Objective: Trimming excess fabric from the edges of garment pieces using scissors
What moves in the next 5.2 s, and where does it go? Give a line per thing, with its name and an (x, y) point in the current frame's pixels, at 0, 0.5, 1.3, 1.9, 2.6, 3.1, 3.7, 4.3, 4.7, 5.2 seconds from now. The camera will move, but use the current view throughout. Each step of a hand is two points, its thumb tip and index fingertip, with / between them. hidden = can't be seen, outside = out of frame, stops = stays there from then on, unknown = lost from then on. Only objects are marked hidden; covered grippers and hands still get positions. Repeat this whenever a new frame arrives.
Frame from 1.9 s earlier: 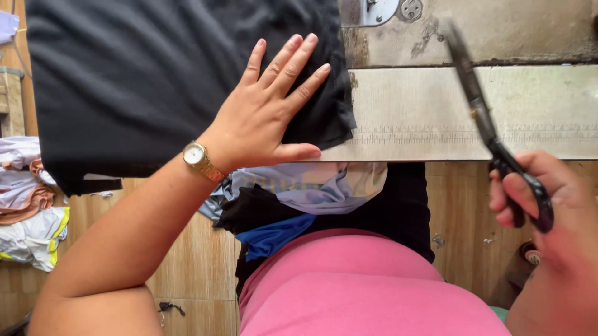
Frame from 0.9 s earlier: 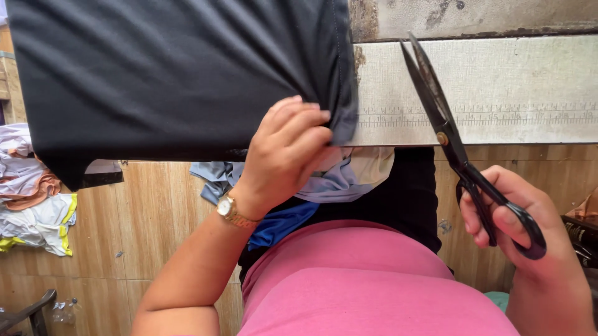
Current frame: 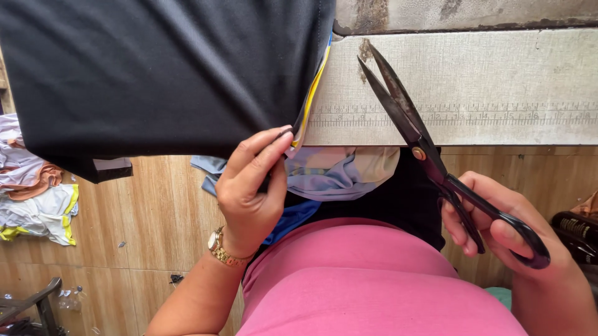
large black tailor's scissors: (430, 161) (407, 157) (403, 147) (403, 146) (403, 143) (405, 143) (438, 135) (548, 94) (540, 98) (540, 98)
black and light blue jersey piece: (163, 67) (161, 63) (171, 61) (168, 62) (166, 62) (164, 62) (152, 59) (122, 63) (157, 33) (153, 10)
left hand: (278, 152)/(288, 136) (286, 155)/(290, 140) (316, 163)/(320, 141) (356, 179)/(336, 105) (350, 166)/(335, 105) (338, 153)/(336, 105) (247, 115)/(255, 80) (186, 122)/(242, 71) (329, 102)/(338, 31) outside
right hand: (500, 227)/(448, 215) (485, 211)/(431, 210) (466, 202)/(435, 204) (455, 208)/(433, 198) (444, 203)/(441, 195) (446, 202)/(442, 197) (467, 207)/(469, 189) (533, 159)/(550, 151) (515, 163)/(538, 160) (512, 161)/(537, 159)

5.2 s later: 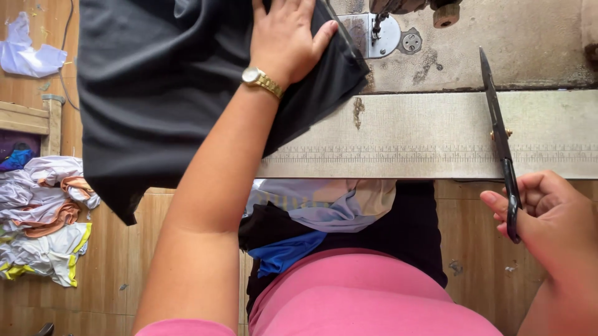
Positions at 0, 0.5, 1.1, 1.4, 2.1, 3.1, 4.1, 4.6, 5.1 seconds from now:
large black tailor's scissors: (502, 145) (423, 203) (435, 200) (472, 233) (445, 228) (430, 222) (393, 203) (391, 195) (392, 194)
black and light blue jersey piece: (201, 79) (221, 66) (220, 66) (225, 81) (235, 99) (233, 102) (197, 83) (205, 79) (202, 78)
left hand: (338, 27)/outside (326, 34)/outside (274, 18)/outside (335, 92)/(326, 48) (342, 150)/(333, 147) (346, 152)/(344, 142) (346, 160)/(341, 130) (346, 164)/(339, 140) (343, 163)/(348, 131)
right hand: (488, 196)/(510, 194) (435, 254)/(448, 242) (440, 250)/(455, 243) (486, 283)/(497, 275) (485, 286)/(462, 280) (481, 274)/(446, 275) (426, 253)/(392, 230) (422, 245)/(392, 213) (419, 245)/(400, 242)

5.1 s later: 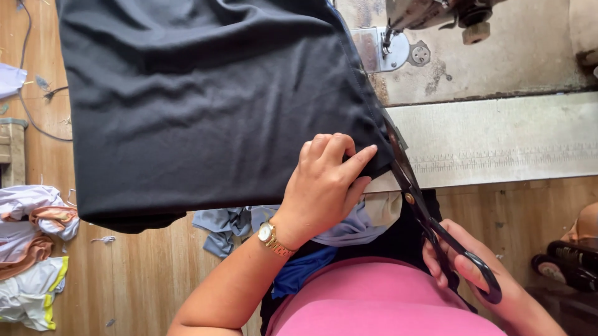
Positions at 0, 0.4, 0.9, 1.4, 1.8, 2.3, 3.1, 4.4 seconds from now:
large black tailor's scissors: (418, 205) (416, 203) (416, 200) (407, 181) (406, 177) (399, 161) (397, 151) (484, 185)
black and light blue jersey piece: (215, 101) (220, 104) (223, 108) (219, 109) (219, 111) (215, 110) (216, 103) (250, 80)
left hand: (367, 178)/(372, 147) (369, 176)/(375, 156) (369, 175)/(376, 155) (369, 175)/(375, 154) (368, 175)/(375, 154) (369, 176)/(375, 154) (370, 175)/(376, 154) (360, 188)/(351, 162)
right hand: (458, 257)/(429, 253) (455, 252)/(423, 250) (443, 255)/(435, 260) (438, 227)/(420, 231) (434, 224)/(426, 232) (425, 203)/(420, 216) (423, 189)/(421, 208) (487, 238)/(495, 225)

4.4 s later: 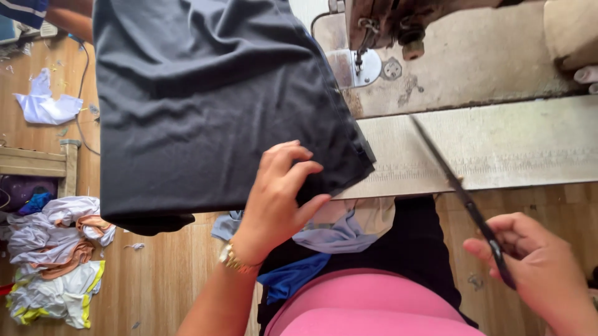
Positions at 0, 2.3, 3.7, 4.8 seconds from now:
large black tailor's scissors: (462, 194) (512, 110) stops
black and light blue jersey piece: (224, 103) (153, 122) (218, 99) (210, 113)
left hand: (329, 195)/(318, 172) outside outside (341, 185)/(346, 141)
right hand: (472, 249)/(480, 236) (285, 144)/(273, 131) (341, 207)/(336, 196) (532, 181)/(542, 157)

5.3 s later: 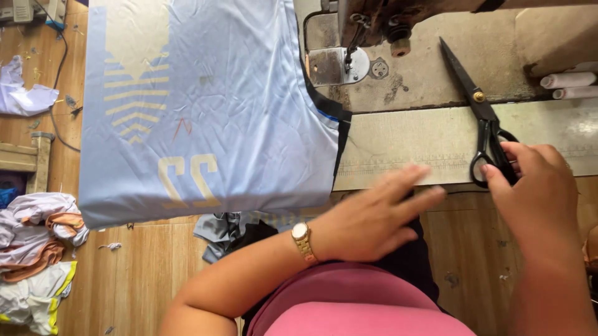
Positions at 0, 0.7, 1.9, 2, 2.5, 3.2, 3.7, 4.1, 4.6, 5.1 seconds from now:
large black tailor's scissors: (484, 112) (459, 166) (354, 201) (354, 202) (352, 196) (347, 190) (359, 187) (472, 227) (493, 225) (521, 224)
black and light blue jersey piece: (206, 103) (203, 100) (190, 124) (190, 124) (191, 124) (191, 123) (193, 122) (196, 118) (204, 115) (201, 115)
left hand: (410, 230)/(429, 185) (312, 167)/(331, 123) (312, 165)/(295, 112) (312, 165)/(295, 113) (312, 166)/(296, 112) (313, 169)/(297, 115) (313, 170)/(298, 116) (321, 170)/(311, 110) (354, 150)/(346, 98) (325, 163)/(325, 124)
right hand: (488, 169)/(501, 149) (476, 228)/(472, 210) (382, 264)/(377, 257) (379, 264)/(379, 258) (372, 247)/(374, 247) (363, 238)/(370, 239) (373, 232)/(372, 238) (484, 270)/(449, 264) (502, 273)/(463, 262) (514, 283)/(488, 258)

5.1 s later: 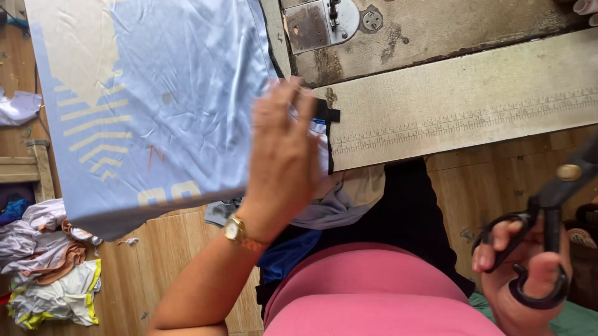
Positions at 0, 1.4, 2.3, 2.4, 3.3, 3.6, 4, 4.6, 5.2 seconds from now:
large black tailor's scissors: (558, 189) (426, 183) (428, 180) (427, 179) (428, 181) (428, 181) (430, 182) (433, 209) (406, 205)
black and light blue jersey piece: (173, 105) (179, 101) (179, 101) (179, 101) (179, 101) (179, 101) (180, 102) (181, 109) (175, 122)
left hand: (321, 142)/(316, 95) (353, 86)/(339, 54) (346, 88)/(337, 39) (347, 93)/(338, 39) (359, 93)/(342, 32) (362, 105)/(342, 43) (312, 39)/outside (310, 143)/(284, 87) (313, 164)/(283, 102)
right hand: (548, 254)/(513, 225) (461, 236)/(448, 235) (464, 234)/(449, 233) (464, 234)/(449, 232) (460, 236)/(450, 235) (461, 238)/(450, 236) (463, 238)/(452, 238) (493, 260)/(471, 261) (459, 256)/(451, 251)

